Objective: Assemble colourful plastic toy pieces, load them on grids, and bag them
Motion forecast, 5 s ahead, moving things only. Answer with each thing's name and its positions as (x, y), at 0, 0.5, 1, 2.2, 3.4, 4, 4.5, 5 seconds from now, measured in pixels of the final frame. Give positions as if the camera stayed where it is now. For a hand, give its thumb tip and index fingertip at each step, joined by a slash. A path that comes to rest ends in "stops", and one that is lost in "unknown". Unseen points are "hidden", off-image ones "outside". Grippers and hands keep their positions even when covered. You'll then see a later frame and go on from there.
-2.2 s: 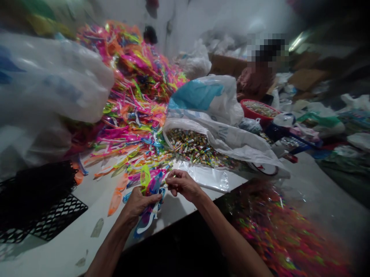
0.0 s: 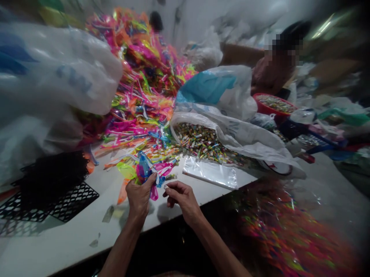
yellow-green toy glasses: (128, 170) outside (85, 192) (150, 185) (154, 187) (160, 182) (138, 156) (138, 172)
pink toy glasses: hidden hidden (112, 215) (153, 191) hidden hidden hidden (153, 207)
blue toy glasses with white arms: (147, 168) outside hidden hidden hidden hidden hidden hidden
blue toy glasses: hidden outside (109, 205) (157, 181) (157, 192) hidden hidden hidden
left hand: (157, 173)/(152, 174) outside (105, 192)/(111, 199) (158, 187)/(157, 184) (160, 193)/(158, 194) (159, 190)/(158, 195) (136, 160)/(137, 160) (154, 176)/(152, 182)
right hand: (167, 187)/(165, 188) (167, 191)/(168, 191) (155, 193)/(155, 193) (162, 175)/(159, 175) (163, 190)/(158, 189) (165, 191)/(162, 189) (172, 156)/(168, 149) (186, 158)/(186, 152)

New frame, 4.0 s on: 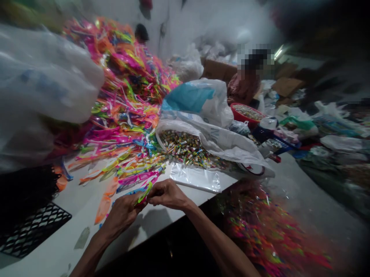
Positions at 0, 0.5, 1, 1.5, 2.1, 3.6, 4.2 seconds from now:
yellow-green toy glasses: (145, 192) (120, 166) (119, 184) (131, 187) (135, 190) (117, 172) (129, 194)
pink toy glasses: hidden hidden (137, 222) (134, 233) (126, 234) (123, 190) (123, 190)
left hand: (144, 202)/(143, 207) (118, 171)/(119, 171) (138, 187)/(135, 194) (149, 197)/(145, 201) (149, 201)/(146, 208) (131, 179)/(127, 179) (140, 192)/(144, 190)
right hand: (149, 202)/(147, 201) (158, 164)/(153, 157) (171, 165)/(172, 159) (146, 183)/(149, 178) (149, 194)/(145, 193) (168, 161)/(165, 159) (169, 162)/(168, 164)

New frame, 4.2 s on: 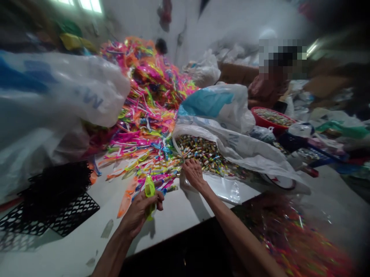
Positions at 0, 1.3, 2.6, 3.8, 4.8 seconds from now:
yellow-green toy glasses: (150, 194) (150, 230) hidden (140, 180) (144, 183)
black plastic grid: (73, 213) (73, 213) (73, 213) (78, 216) (119, 218)
left hand: (159, 193)/(162, 192) (170, 205)/(167, 211) (154, 230)/(150, 239) (72, 185)/(71, 177) (117, 190)/(122, 195)
right hand: (185, 167)/(184, 168) (173, 194)/(171, 196) (158, 227)/(158, 229) (152, 195)/(155, 197) (147, 199)/(147, 193)

